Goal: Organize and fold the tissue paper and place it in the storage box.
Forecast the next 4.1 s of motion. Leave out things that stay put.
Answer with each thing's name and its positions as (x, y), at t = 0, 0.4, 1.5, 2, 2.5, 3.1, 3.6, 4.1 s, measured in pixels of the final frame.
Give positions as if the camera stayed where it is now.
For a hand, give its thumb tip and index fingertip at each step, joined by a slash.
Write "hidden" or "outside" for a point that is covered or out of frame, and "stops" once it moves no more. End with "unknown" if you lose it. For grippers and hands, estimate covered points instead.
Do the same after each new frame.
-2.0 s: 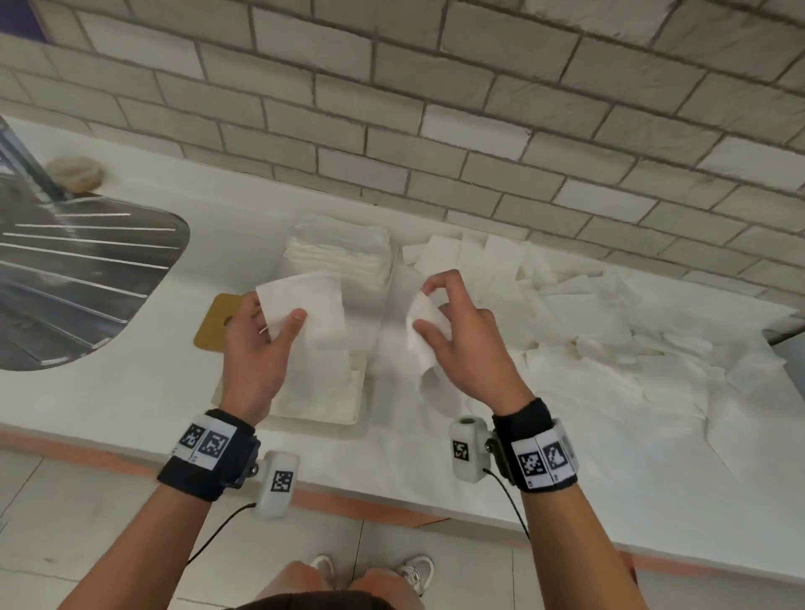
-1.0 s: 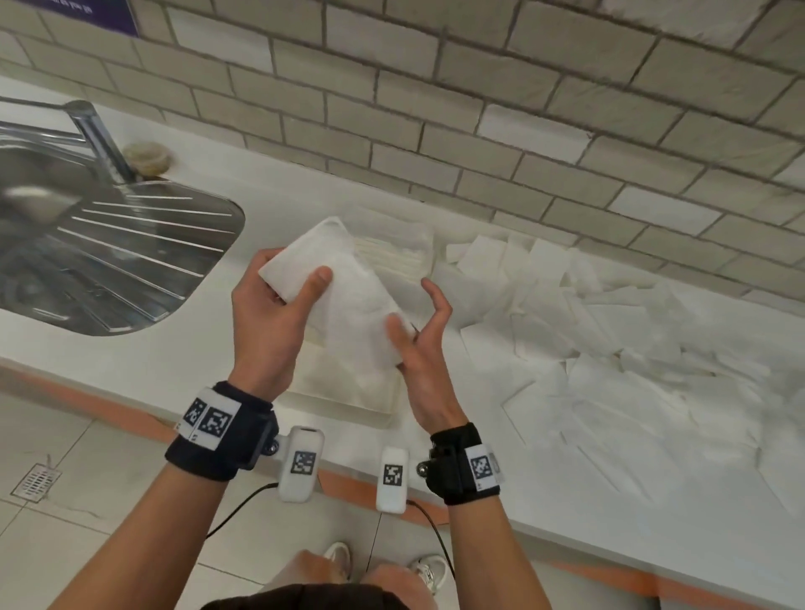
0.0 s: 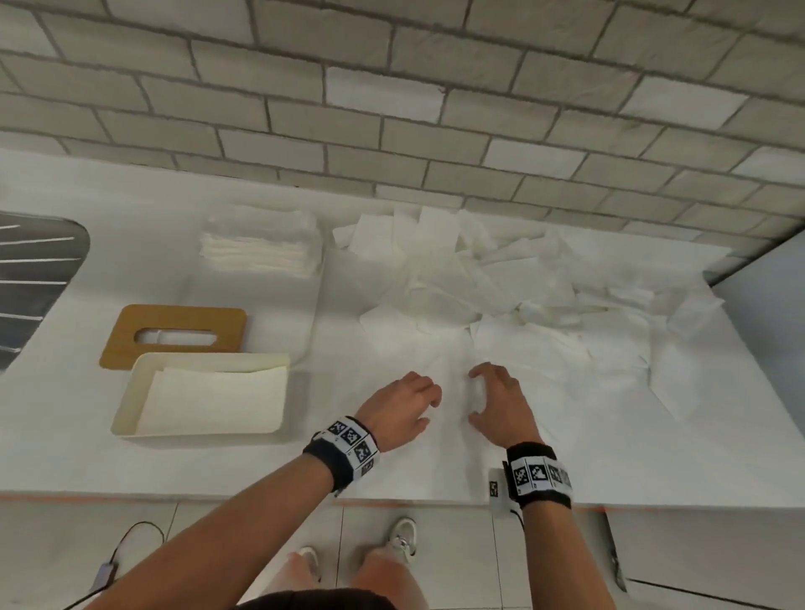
white tissue sheet: (453, 390) (458, 383) (291, 339) (197, 377) (216, 399) stops
white tissue sheet: hidden hidden hidden hidden hidden (505, 383) (540, 395) (565, 373)
left hand: (423, 416)/(430, 401) (437, 380)/(432, 392) (274, 349)/(285, 369) (157, 340)/(146, 334) (171, 413)/(151, 383) (453, 397)/(453, 394) (526, 381)/(525, 376) (538, 353)/(537, 337)
right hand: (478, 418)/(472, 382) (487, 380)/(489, 387) (282, 370)/(284, 330) (209, 402)/(243, 343) (261, 392)/(271, 356) (521, 403)/(547, 394) (566, 383)/(564, 380) (602, 347)/(597, 346)

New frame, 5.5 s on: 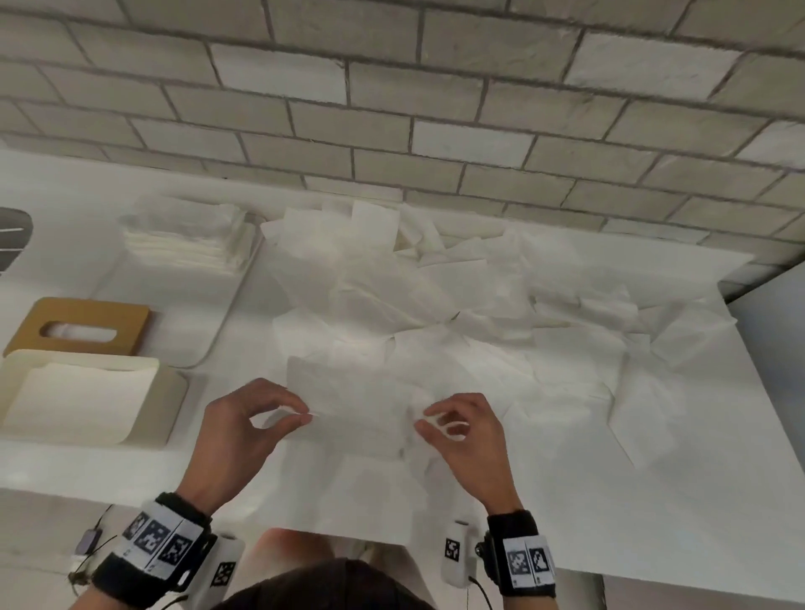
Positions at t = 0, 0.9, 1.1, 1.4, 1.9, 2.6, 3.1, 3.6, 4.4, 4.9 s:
white tissue sheet: (352, 405) (58, 392) (58, 401) outside hidden hidden hidden hidden hidden hidden
white tissue sheet: hidden (307, 330) (166, 361) (55, 379) (88, 396) (85, 401) (85, 401) (85, 401) (85, 401) hidden
white tissue sheet: hidden hidden hidden hidden hidden hidden (412, 361) (414, 364) (297, 331) (24, 399)
white tissue sheet: hidden hidden hidden hidden hidden hidden (471, 395) (476, 412) (461, 383) (225, 369)
left hand: (309, 424)/(307, 418) (19, 378)/(6, 342) (23, 382)/(27, 349) outside outside (215, 414)/(211, 412) (410, 381)/(384, 353) (400, 373)/(391, 353) (303, 314)/(287, 296) (47, 388)/(48, 383)
right hand: (417, 426)/(428, 415) (293, 329)/(300, 309) (139, 349)/(145, 331) (15, 363)/(24, 359) (104, 387)/(133, 350) (377, 431)/(426, 399) (455, 415)/(469, 409) (501, 411)/(502, 418) (460, 387)/(463, 373) (227, 346)/(216, 325)

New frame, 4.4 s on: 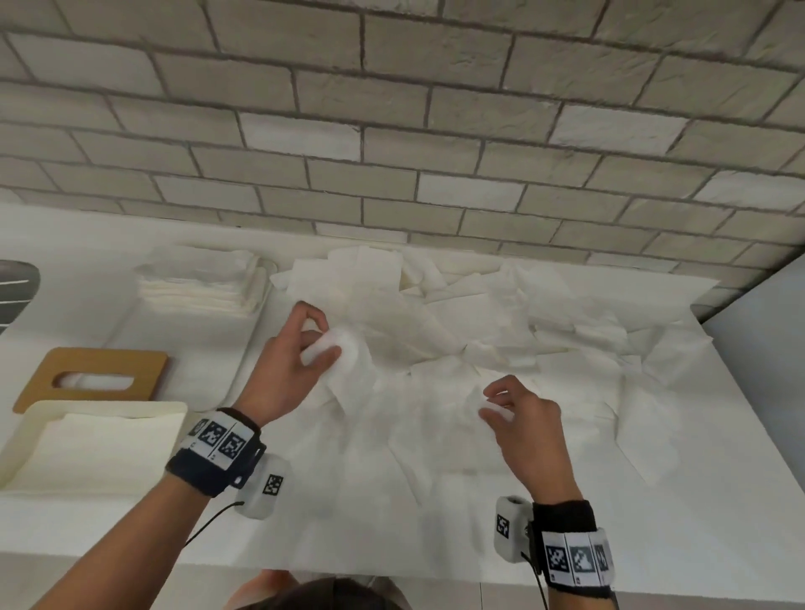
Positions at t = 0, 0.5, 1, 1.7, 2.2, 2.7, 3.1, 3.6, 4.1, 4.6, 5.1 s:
white tissue sheet: (346, 365) (73, 447) outside hidden hidden hidden hidden hidden hidden hidden hidden
white tissue sheet: (484, 409) (280, 404) (42, 383) (149, 443) (105, 452) stops
white tissue sheet: hidden hidden (386, 460) (386, 460) (436, 442) (467, 435) (420, 417) (331, 374) (344, 353) (373, 382) (333, 374)
white tissue sheet: hidden hidden hidden hidden hidden hidden (465, 386) (436, 376) (395, 385) (375, 375) hidden
left hand: (337, 350)/(325, 334) (77, 438)/(81, 432) (12, 444)/(15, 435) (119, 461)/(120, 445) (359, 420)/(361, 409) (457, 438)/(454, 413) (393, 398)/(388, 396) (313, 356)/(298, 335) (317, 353)/(338, 356) (357, 343)/(371, 345) (308, 350)/(298, 317)
right hand: (484, 412)/(486, 398) (275, 383)/(269, 363) (23, 389)/outside (161, 438)/(157, 424) (423, 467)/(458, 458) (480, 422)/(484, 427) (455, 430)/(468, 443) (437, 389)/(441, 393) (413, 373)/(429, 371) (390, 349)/(398, 337) (421, 439)/(410, 421)

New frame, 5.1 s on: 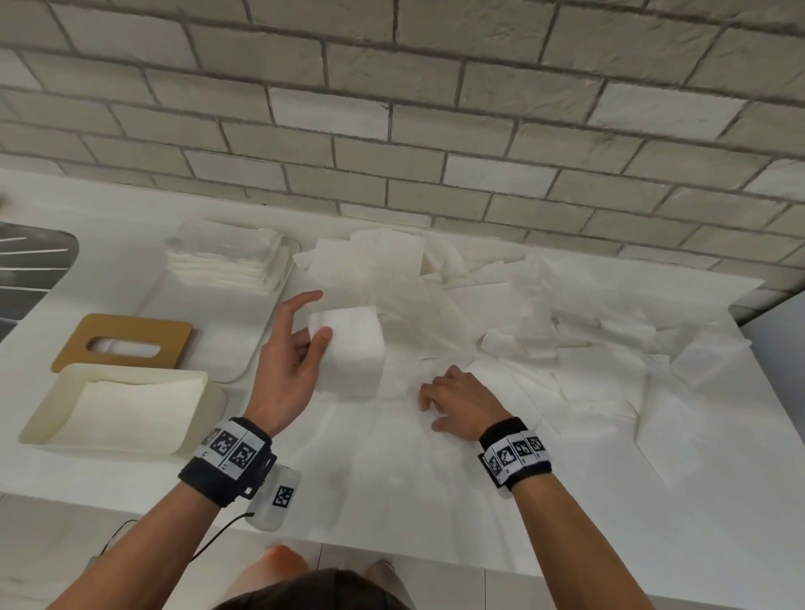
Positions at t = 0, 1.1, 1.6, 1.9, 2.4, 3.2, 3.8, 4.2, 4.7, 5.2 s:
white tissue sheet: (348, 350) (11, 379) outside outside outside stops
white tissue sheet: hidden hidden (275, 442) (275, 442) (332, 427) (179, 419) (229, 375) (153, 341) (146, 322) (98, 367)
white tissue sheet: hidden hidden hidden (317, 354) (317, 354) (317, 354) (317, 354) (329, 346) (152, 368) (97, 367)
left hand: (326, 327)/(317, 294) (165, 323)/(180, 337) outside (44, 406)/(24, 378) (89, 407)/(79, 387) (210, 398)/(206, 365) (210, 368)/(217, 364) (145, 335)/(157, 328) (109, 314)/(144, 333) (63, 332)/(100, 332)
right hand: (433, 424)/(424, 405) (189, 335)/(205, 323) (114, 400)/(144, 373) (157, 399)/(179, 379) (344, 428)/(357, 407) (242, 393)/(244, 394) (295, 359)/(294, 353) (333, 349)/(317, 346) (147, 322)/(155, 319) (86, 310)/(96, 313)

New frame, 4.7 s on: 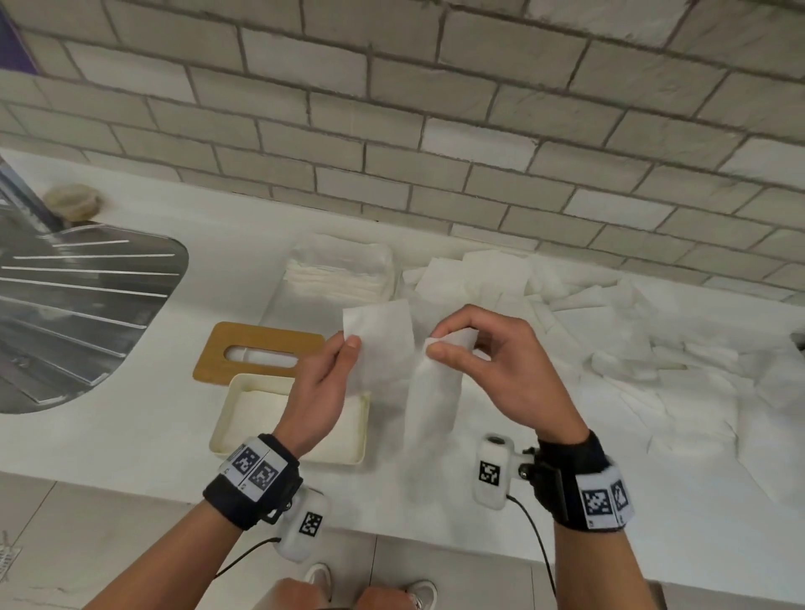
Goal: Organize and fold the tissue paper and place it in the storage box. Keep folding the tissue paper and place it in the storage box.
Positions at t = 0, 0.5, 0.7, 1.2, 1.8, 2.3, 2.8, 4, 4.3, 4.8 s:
white tissue sheet: (380, 342) (356, 386) (339, 374) (286, 420) (281, 423) (281, 423) (281, 423) (281, 423) (281, 423) hidden
white tissue sheet: (434, 390) (361, 386) (337, 375) hidden hidden hidden hidden hidden hidden hidden
bunch of white tissues: hidden hidden hidden hidden (491, 357) (515, 347) (582, 360) (475, 446) (484, 446) (326, 402)
left hand: (353, 334)/(373, 353) (326, 351)/(359, 352) (337, 377)/(328, 349) (247, 408)/(249, 378) (365, 408)/(364, 404) (480, 399)/(480, 387) (545, 373)/(534, 360) (458, 455)/(450, 418) (445, 428)/(463, 407) (279, 378)/(280, 351)
right hand: (434, 347)/(437, 344) (365, 333)/(371, 336) (359, 319)/(365, 331) (344, 428)/(331, 410) (477, 396)/(484, 386) (535, 354)/(542, 361) (625, 372)/(629, 354) (502, 476)/(538, 441) (516, 466)/(547, 432) (380, 404)/(384, 376)

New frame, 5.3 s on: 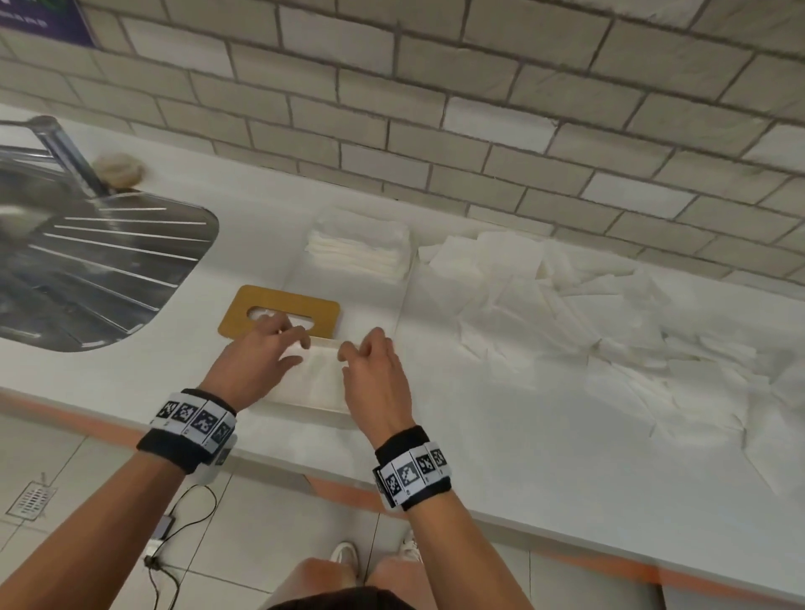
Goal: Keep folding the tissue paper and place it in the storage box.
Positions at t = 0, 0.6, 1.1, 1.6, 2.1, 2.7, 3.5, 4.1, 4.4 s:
bunch of white tissues: (314, 377) (331, 383) (315, 378) stops
white tissue sheet: hidden hidden hidden hidden (604, 301) (618, 332) (592, 338) (614, 346) (614, 346)
white tissue sheet: hidden hidden hidden hidden hidden hidden (529, 326) (538, 312) (498, 368)
left hand: (294, 365)/(299, 348) (317, 365)/(319, 348) (463, 371)/(470, 368) (489, 380)/(461, 362) (498, 335)/(491, 332) (473, 381)/(479, 375) (485, 372)/(463, 382) (473, 367)/(471, 347) (493, 357)/(484, 376)
right hand: (356, 374)/(348, 357) (371, 366)/(367, 361) (489, 344)/(493, 334) (511, 401)/(509, 402) (524, 358)/(516, 343) (493, 342)/(494, 332) (547, 335)/(538, 310) (549, 319)/(563, 300) (513, 378)/(520, 380)

